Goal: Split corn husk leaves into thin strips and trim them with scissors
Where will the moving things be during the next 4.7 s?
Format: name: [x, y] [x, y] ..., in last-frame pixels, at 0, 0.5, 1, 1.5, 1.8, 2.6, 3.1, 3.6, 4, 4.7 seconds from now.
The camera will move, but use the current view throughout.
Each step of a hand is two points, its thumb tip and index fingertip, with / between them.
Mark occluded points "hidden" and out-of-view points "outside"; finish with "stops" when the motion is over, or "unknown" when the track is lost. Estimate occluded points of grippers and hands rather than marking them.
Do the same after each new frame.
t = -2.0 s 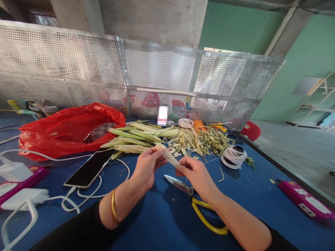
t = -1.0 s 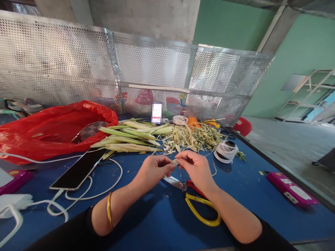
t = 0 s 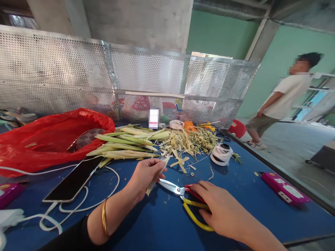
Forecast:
pale corn husk strip: [158, 175] [153, 167] [157, 171] [156, 176] [155, 176] [139, 157] [142, 161] [159, 177] [162, 179] [177, 156]
scissors with yellow and red handles: [187, 195] [194, 187] [199, 187] [192, 187] [190, 186] [189, 200] stops
left hand: [168, 161]/[165, 167] [162, 155]/[160, 159] [167, 160]/[164, 163] [169, 164]/[166, 168] [168, 163]/[165, 167] [143, 146]/[144, 144] [146, 150]/[148, 149] [169, 165]/[165, 167] [172, 168]/[165, 170] [166, 165]/[165, 167]
right hand: [201, 205]/[189, 191] [200, 202]/[186, 180] [193, 197]/[189, 183] [186, 194]/[183, 187] [186, 193]/[182, 187] [169, 176]/[162, 179] [154, 163]/[150, 163] [168, 162]/[166, 163] [171, 160]/[168, 166] [190, 148]/[189, 149]

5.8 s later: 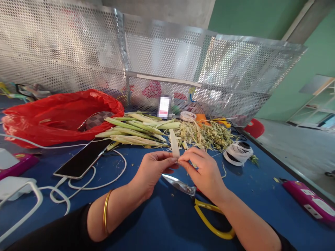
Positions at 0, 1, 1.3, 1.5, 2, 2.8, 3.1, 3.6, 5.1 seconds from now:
right hand: [181, 159]/[180, 163] [181, 159]/[183, 162] [181, 159]/[183, 164] [180, 159]/[182, 158] [181, 160]/[185, 158] [183, 160]/[179, 164] [184, 158]/[182, 164] stops

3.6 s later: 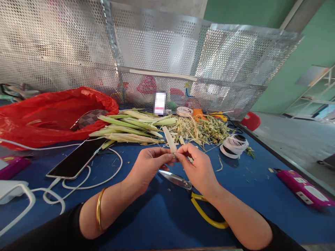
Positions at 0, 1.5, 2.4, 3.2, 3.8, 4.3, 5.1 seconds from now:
right hand: [178, 154]/[178, 158] [175, 153]/[177, 158] [177, 151]/[178, 159] [179, 155]/[171, 157] [179, 154]/[175, 159] [177, 155]/[178, 159] [178, 153]/[184, 154]

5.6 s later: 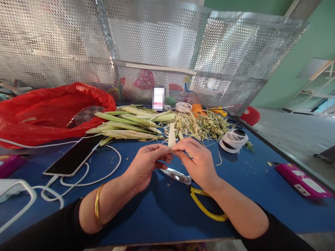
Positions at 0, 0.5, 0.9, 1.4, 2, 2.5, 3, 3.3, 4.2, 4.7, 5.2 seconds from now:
pale corn husk strip: [172, 138] [170, 140] [172, 139] [169, 139] [171, 140] [169, 140] [170, 141] [172, 142] [169, 144] [168, 145] [171, 144]

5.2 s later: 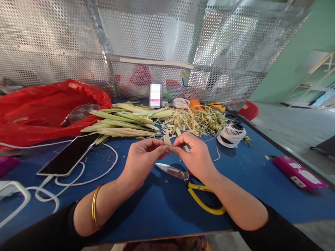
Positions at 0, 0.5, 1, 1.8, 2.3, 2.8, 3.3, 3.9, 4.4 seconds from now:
pale corn husk strip: [167, 141] [171, 142] [169, 145] [166, 143] [169, 144] [166, 144] [165, 144] [169, 146] [169, 148]
right hand: [171, 148]/[175, 149] [170, 148]/[171, 149] [176, 144]/[176, 145] [173, 145]/[171, 149] [169, 148]/[168, 143] [170, 148]/[171, 146] [172, 147]/[169, 149] [171, 148]/[171, 142] [168, 149]/[170, 152]

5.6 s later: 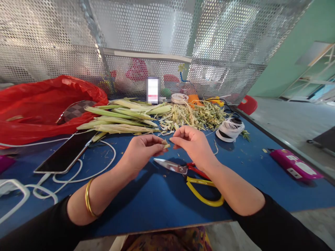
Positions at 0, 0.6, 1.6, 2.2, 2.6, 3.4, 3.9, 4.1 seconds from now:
left hand: [168, 145]/[166, 145] [163, 146]/[165, 144] [168, 142]/[167, 143] [171, 145]/[168, 137] [170, 143]/[165, 136] [169, 144]/[165, 139] stops
right hand: [168, 139]/[173, 140] [168, 144]/[166, 146] [168, 143]/[167, 149] [169, 142]/[171, 141] [163, 146]/[165, 145] [166, 144]/[173, 147] [163, 146]/[168, 147] [165, 148]/[167, 147]

